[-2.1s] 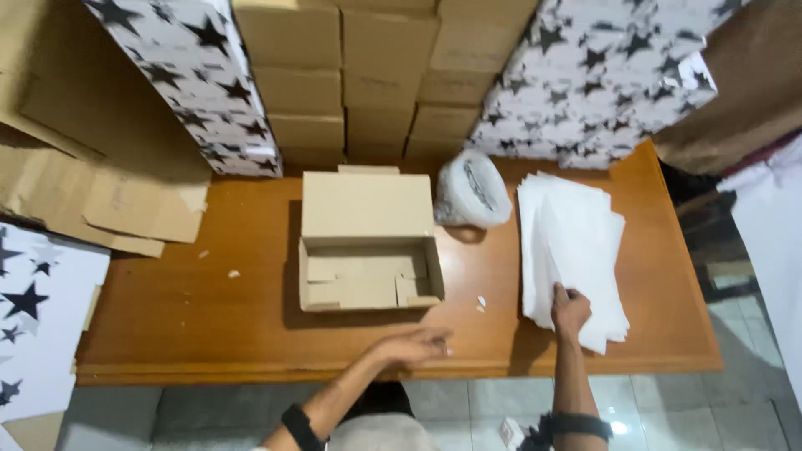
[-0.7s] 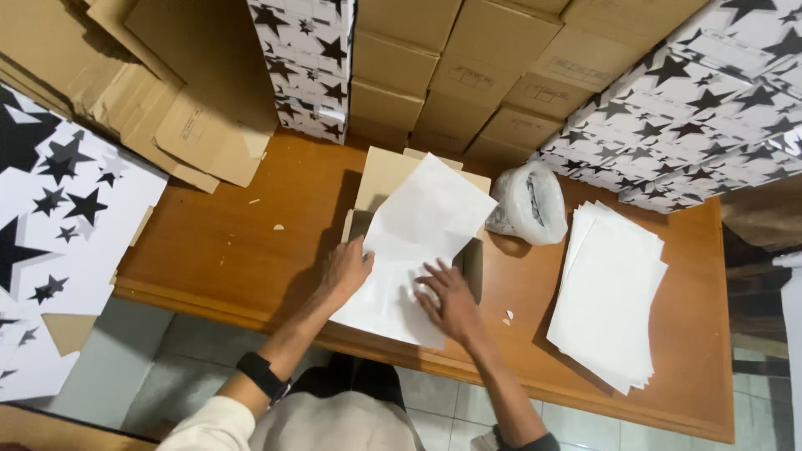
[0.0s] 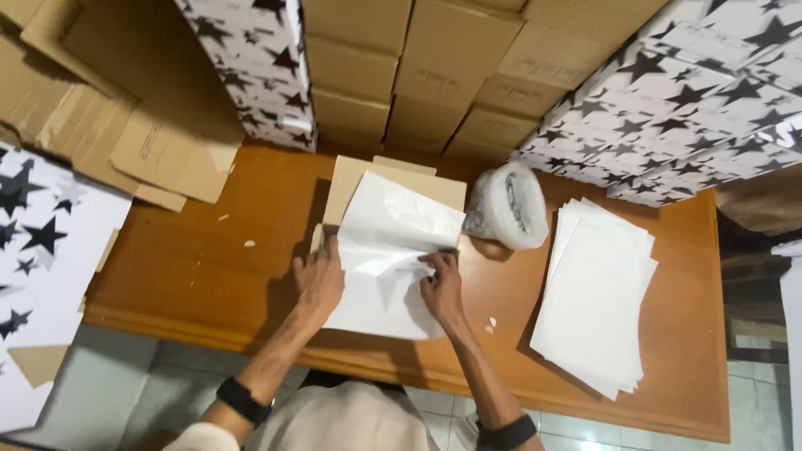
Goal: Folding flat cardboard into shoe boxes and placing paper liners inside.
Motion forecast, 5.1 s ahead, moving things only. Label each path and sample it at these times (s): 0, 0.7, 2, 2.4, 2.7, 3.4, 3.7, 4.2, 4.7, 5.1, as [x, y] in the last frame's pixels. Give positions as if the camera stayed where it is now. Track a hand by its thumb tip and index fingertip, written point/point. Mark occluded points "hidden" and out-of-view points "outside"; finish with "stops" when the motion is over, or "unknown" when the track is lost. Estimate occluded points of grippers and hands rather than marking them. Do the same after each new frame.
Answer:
white paper liner sheet: [392, 257] [398, 256] [407, 245] [379, 245] [374, 245] [369, 271] [368, 276] [365, 267] [358, 273] [356, 265]
left hand: [343, 271]/[334, 250] [387, 285]/[382, 268] [394, 286]/[398, 261] [344, 285]/[355, 277] [336, 267]/[347, 238] [344, 284]/[356, 261] [342, 246]/[352, 239] [321, 243]/[340, 230] [320, 249]/[337, 249] [330, 238]/[325, 205]
right hand: [427, 281]/[423, 259] [447, 259]/[439, 254] [480, 235]/[479, 225] [403, 307]/[408, 306] [404, 267]/[413, 246] [403, 293]/[405, 270] [426, 277]/[426, 268] [435, 285]/[430, 274] [427, 284]/[422, 261] [452, 256]/[465, 231]

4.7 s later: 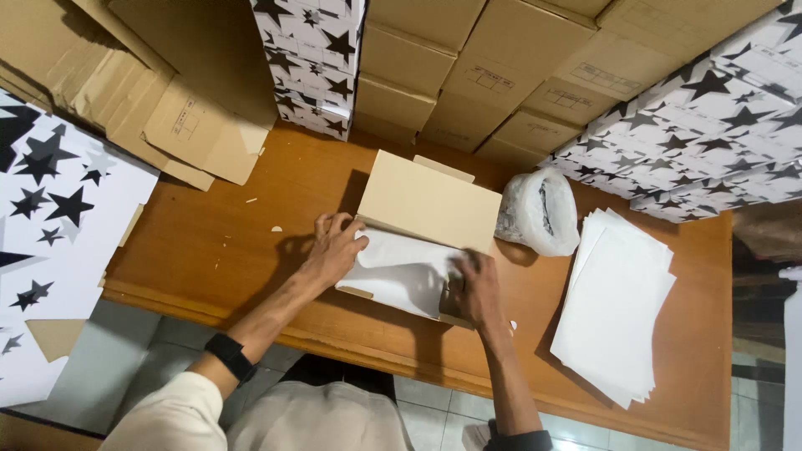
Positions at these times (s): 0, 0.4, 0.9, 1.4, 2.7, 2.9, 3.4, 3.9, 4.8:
plain brown shoe box: [414, 248] [412, 250] [414, 246] [409, 260] [410, 261] [412, 261] [412, 248] [417, 248] [394, 242]
left hand: [348, 243]/[366, 243] [360, 232]/[357, 198] [343, 177]/[353, 157] [369, 290]/[350, 236] [337, 212]/[346, 216] [348, 227]/[353, 212] [361, 229]/[351, 213] [358, 247]/[345, 225] [416, 300]/[382, 274]
right hand: [456, 283]/[452, 260] [480, 256]/[495, 231] [550, 246]/[525, 230] [432, 308]/[447, 283] [456, 285]/[495, 266] [475, 254]/[504, 257] [448, 298]/[453, 278] [440, 301]/[444, 284] [460, 255]/[459, 268]

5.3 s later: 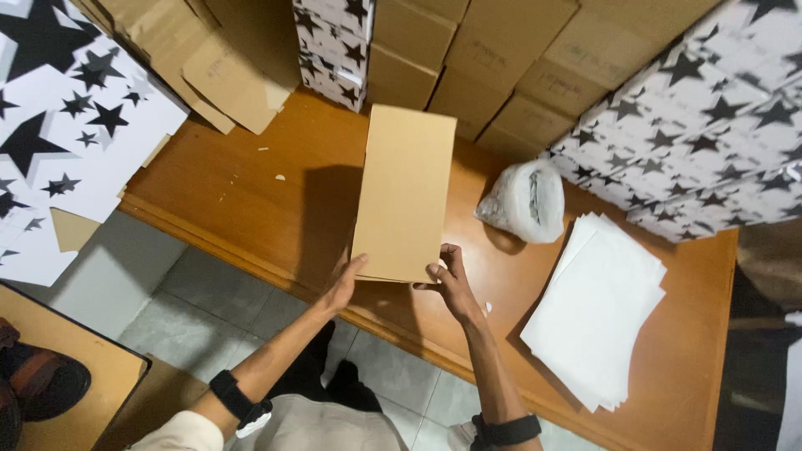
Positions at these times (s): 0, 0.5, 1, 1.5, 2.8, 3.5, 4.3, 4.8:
plain brown shoe box: [403, 195] outside outside outside outside outside outside outside
left hand: [368, 254]/[363, 233] [326, 105]/[322, 50] outside outside outside outside [352, 118]/[344, 61] [316, 255]/[315, 229]
right hand: [432, 260]/[435, 251] [455, 134]/[458, 112] outside outside outside outside [418, 208]/[433, 182] [442, 277]/[446, 256]

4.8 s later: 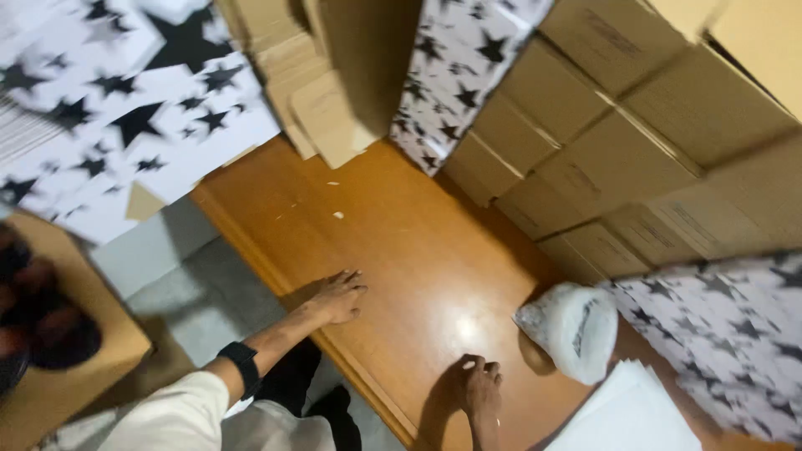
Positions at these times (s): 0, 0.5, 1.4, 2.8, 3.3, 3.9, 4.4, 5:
stack of three star-patterned shoe boxes: [482, 31] [482, 31] outside [486, 20] [481, 89] outside outside outside
left hand: [355, 313]/[363, 285] [349, 249]/[343, 235] [436, 38]/[443, 50] [414, 145]/[390, 72] [419, 154]/[391, 90] [385, 34]/[402, 44] [398, 23]/[412, 41] unknown
right hand: [465, 378]/[476, 358] [398, 286]/[397, 278] [479, 90]/[547, 90] [419, 183]/[529, 132] [427, 200]/[530, 146] [522, 111]/[520, 97] [505, 94]/[489, 103] outside

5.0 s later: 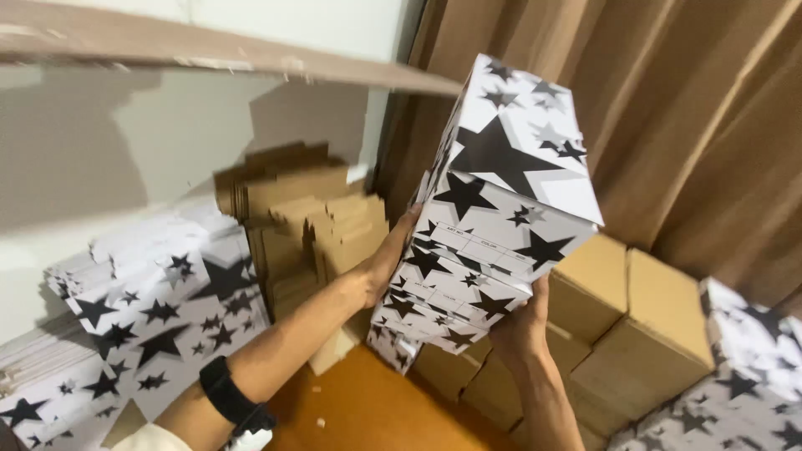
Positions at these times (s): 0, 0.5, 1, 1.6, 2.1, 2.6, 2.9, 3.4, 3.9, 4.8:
stack of three star-patterned shoe boxes: [495, 213] [521, 112] [478, 29] outside outside outside hidden hidden hidden hidden
stack of star-patterned shoe boxes: [395, 345] [395, 345] [395, 345] [395, 345] [395, 345] [395, 345] [395, 345] [395, 345] [435, 304] [414, 352]
right hand: [546, 276]/[503, 263] [616, 142]/[533, 144] [613, 4]/[493, 6] outside outside outside [386, 52]/[344, 36] [425, 399]/[424, 380] [462, 390]/[474, 377] [441, 416]/[419, 417]

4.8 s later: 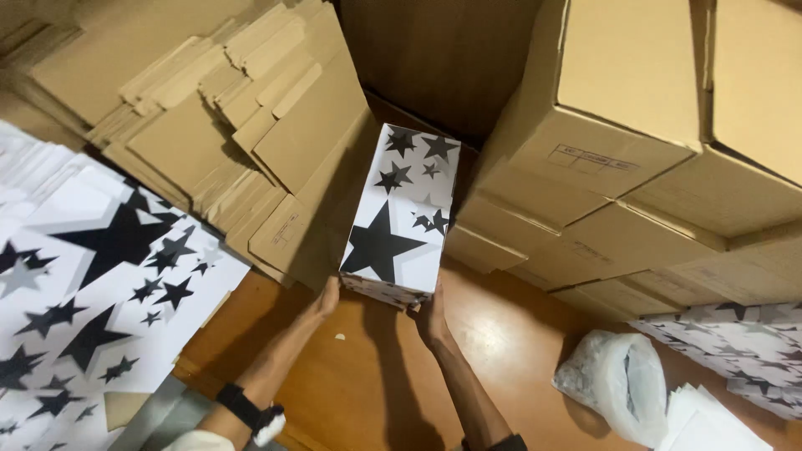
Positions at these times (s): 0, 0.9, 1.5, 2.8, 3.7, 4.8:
stack of star-patterned shoe boxes: [401, 215] outside hidden hidden hidden hidden
flat star-patterned box blank: [100, 313] [100, 313] [100, 313] [100, 313] [100, 313] [163, 341]
left hand: [329, 264]/[337, 254] outside/[304, 432] unknown
right hand: [439, 280]/[418, 278] [518, 421]/[483, 347] unknown

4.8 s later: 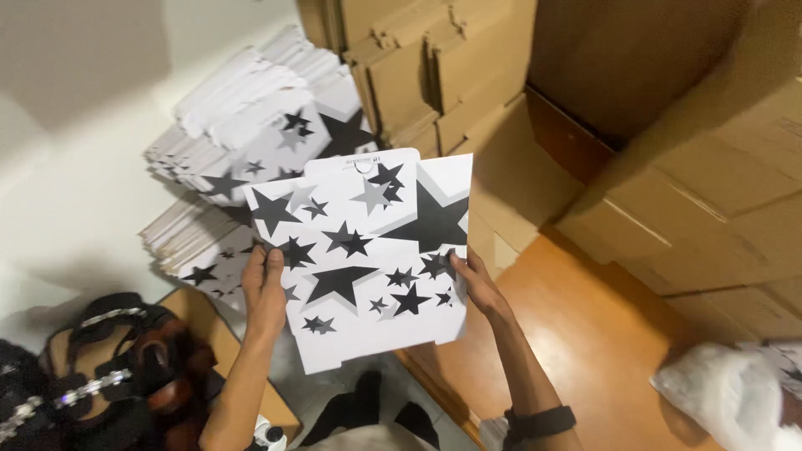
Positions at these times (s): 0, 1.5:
flat star-patterned box blank: [363, 261] outside
left hand: [277, 249]/[287, 258] outside/[538, 365]
right hand: [452, 258]/[451, 241] outside

